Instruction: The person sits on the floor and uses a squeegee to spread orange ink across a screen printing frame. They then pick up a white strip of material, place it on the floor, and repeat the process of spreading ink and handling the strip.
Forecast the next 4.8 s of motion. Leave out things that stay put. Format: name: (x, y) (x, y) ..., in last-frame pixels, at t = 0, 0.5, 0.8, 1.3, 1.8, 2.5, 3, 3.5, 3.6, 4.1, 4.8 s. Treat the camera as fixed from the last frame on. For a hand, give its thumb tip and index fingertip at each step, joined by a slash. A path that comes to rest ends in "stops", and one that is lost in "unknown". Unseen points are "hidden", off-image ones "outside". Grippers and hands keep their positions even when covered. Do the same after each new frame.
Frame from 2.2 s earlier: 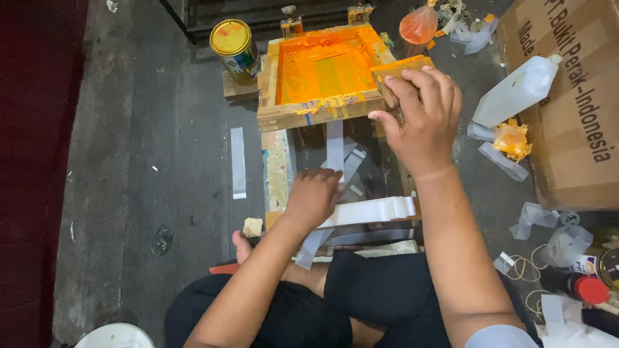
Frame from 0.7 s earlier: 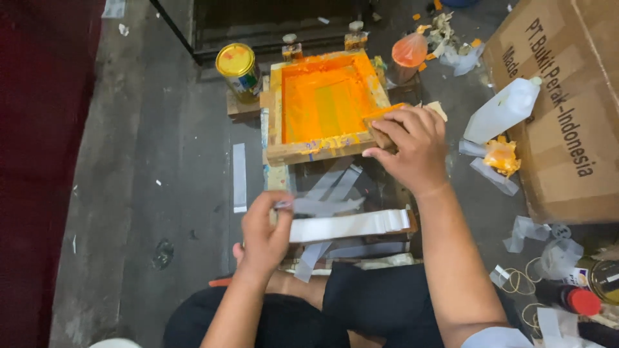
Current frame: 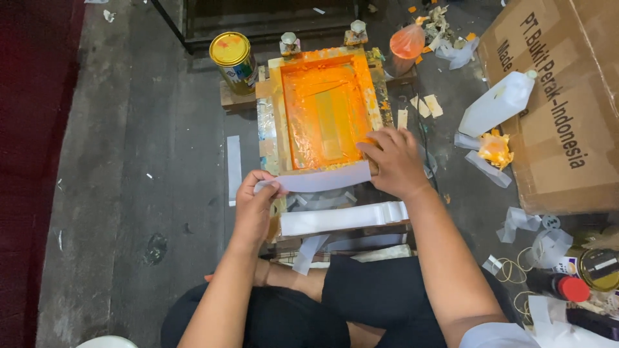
wooden squeegee: (389, 151) (373, 157) stops
translucent white strip: (317, 179) (305, 159) (309, 166) (308, 168) (320, 157) (318, 163) (316, 163) stops
left hand: (276, 184)/(273, 181) (281, 179)/(275, 176) (289, 187)/(283, 186) (301, 194)/(293, 193) (295, 197)/(287, 193) (293, 200)/(286, 193) (292, 198)/(284, 191) (275, 188)/(271, 182) (273, 187)/(267, 184) (268, 190)/(267, 186) (275, 188)/(270, 172)
right hand: (374, 175)/(361, 150) (347, 186)/(348, 145) (291, 189)/(295, 181) (301, 181)/(305, 179) (324, 159)/(327, 158) (351, 140)/(352, 138) (359, 136)/(360, 132) (363, 138)/(363, 132) (361, 140)/(360, 134) (366, 140)/(361, 133) (358, 146)/(357, 133)

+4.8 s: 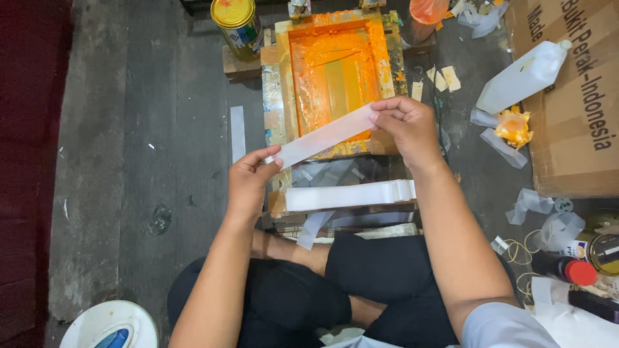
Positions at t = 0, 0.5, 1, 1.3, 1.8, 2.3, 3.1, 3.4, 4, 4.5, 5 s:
translucent white strip: (323, 136) (327, 131) (342, 138) (346, 137) (342, 136) (342, 132) (338, 132) (336, 133) (331, 134) (259, 148) (223, 145)
left hand: (283, 163)/(278, 145) (284, 160)/(276, 143) (294, 165)/(289, 148) (300, 163)/(294, 145) (299, 165)/(295, 151) (296, 166)/(293, 150) (294, 165)/(291, 148) (292, 165)/(289, 148) (284, 164)/(281, 146) (204, 173)/(205, 158) (224, 173)/(226, 170)
right hand: (373, 120)/(372, 105) (364, 117)/(364, 104) (299, 164)/(304, 154) (298, 160)/(301, 157) (306, 149)/(305, 152) (324, 134)/(321, 129) (353, 116)/(352, 108) (367, 108)/(365, 102) (387, 98)/(380, 90) (314, 122)/(310, 108) (229, 110)/(220, 110)

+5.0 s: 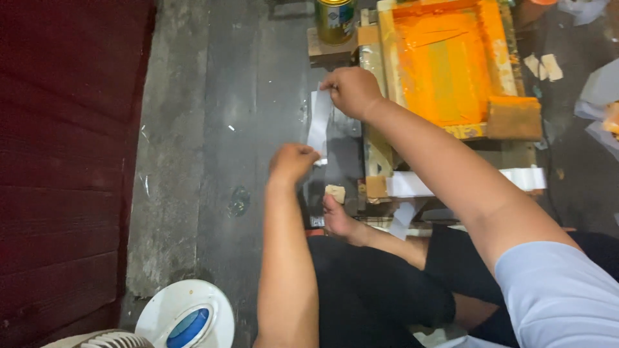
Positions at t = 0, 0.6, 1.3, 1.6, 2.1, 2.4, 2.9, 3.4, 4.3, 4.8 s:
left hand: (318, 154)/(314, 153) (329, 162)/(318, 154) (335, 165)/(319, 155) (334, 165)/(319, 155) (335, 161)/(320, 154) (339, 167)/(323, 160) (344, 167)/(330, 152) (343, 163)/(329, 146) stops
right hand: (333, 88)/(321, 88) (330, 120)/(319, 99) (337, 127)/(323, 102) (341, 129)/(325, 102) (336, 126)/(320, 100) (341, 128)/(327, 113) (344, 130)/(324, 112) stops

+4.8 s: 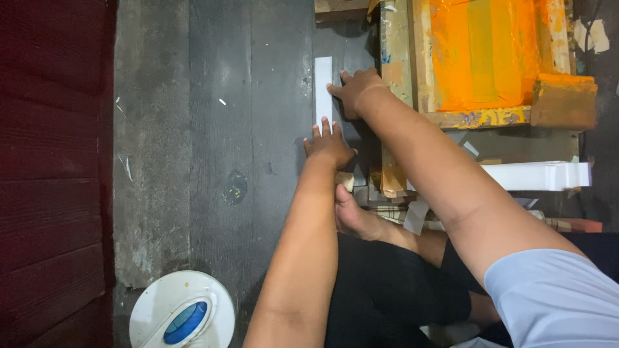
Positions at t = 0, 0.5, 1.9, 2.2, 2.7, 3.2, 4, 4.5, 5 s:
translucent white strip: (324, 99) (325, 97) (340, 107) stops
stack of white strips: (505, 177) (505, 177) (483, 179) (474, 177) (464, 176) (467, 176) (472, 178) (474, 180) (486, 184)
left hand: (357, 148)/(335, 124) (357, 135)/(338, 112) (450, 186)/(448, 159) (456, 202)/(456, 167) (449, 195)/(446, 167) (448, 196)/(446, 170) (454, 197)/(452, 171) (464, 199)/(461, 173) (473, 197)/(467, 168)
right hand: (354, 111)/(332, 88) (337, 97)/(319, 70) (587, 184)/(582, 163) (560, 202)/(556, 170) (538, 198)/(529, 172) (539, 197)/(533, 172) (543, 200)/(532, 171) (531, 199)/(524, 168) (545, 195)/(539, 166)

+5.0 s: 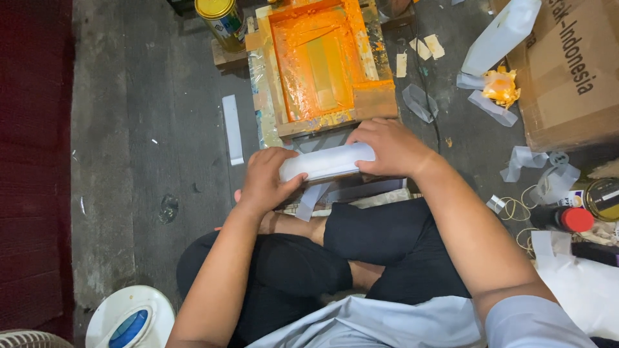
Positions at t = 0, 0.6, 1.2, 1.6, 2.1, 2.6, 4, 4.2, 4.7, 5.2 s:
translucent white strip: (327, 158) (327, 151) (287, 108) (292, 86) (297, 127) (304, 117) (327, 126) (325, 126) (336, 123) (340, 128)
stack of white strips: (327, 166) (329, 167) (343, 156) stops
left hand: (304, 175)/(297, 155) (299, 168)/(289, 148) (254, 109)/(248, 84) (312, 141)/(308, 126) (306, 148)/(297, 136) (303, 166)/(302, 153) (306, 166)/(300, 166) (312, 167)/(305, 165) (316, 169)/(307, 159) (320, 163)/(335, 152)
right hand: (357, 165)/(351, 145) (354, 155)/(350, 132) (334, 123)/(330, 110) (313, 122)/(319, 112) (298, 139)/(303, 132) (313, 129)/(315, 124) (346, 88)/(348, 86) (351, 82)/(349, 86) (355, 85)/(345, 78) (371, 75)/(348, 69)

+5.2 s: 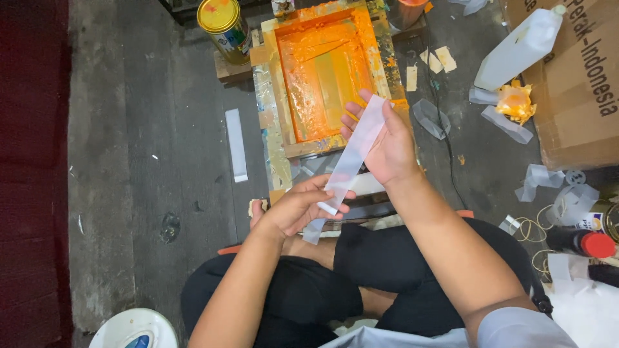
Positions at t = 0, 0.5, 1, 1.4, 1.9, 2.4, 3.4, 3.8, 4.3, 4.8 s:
wooden screen printing frame with orange ink: (323, 79) (323, 79) (323, 79) (323, 79) (323, 79) (324, 79) (306, 29) (311, 16) stops
wooden squeegee: (396, 112) (396, 112) (396, 112) (384, 119) (384, 119) (385, 119) (383, 16) (390, 0) stops
translucent white strip: (354, 155) (357, 157) (340, 168) (339, 164) (339, 167) (340, 168) (348, 156) (326, 145) (330, 112) (335, 101)
left hand: (333, 192)/(348, 178) (334, 199)/(348, 182) (331, 194)/(344, 181) (325, 194)/(337, 176) (325, 195)/(339, 180) (325, 196)/(339, 180) (327, 199)/(343, 186) (326, 177)/(335, 152) (339, 151)/(341, 132) (358, 159)/(352, 132)
right hand: (388, 100)/(362, 92) (403, 97)/(367, 88) (406, 110)/(407, 74) (372, 149)/(366, 100) (372, 144)/(362, 106) (371, 144)/(362, 110) (374, 47)/(366, 21) (374, 43)/(366, 12) (377, 43)/(368, 10) (379, 45)/(365, 11)

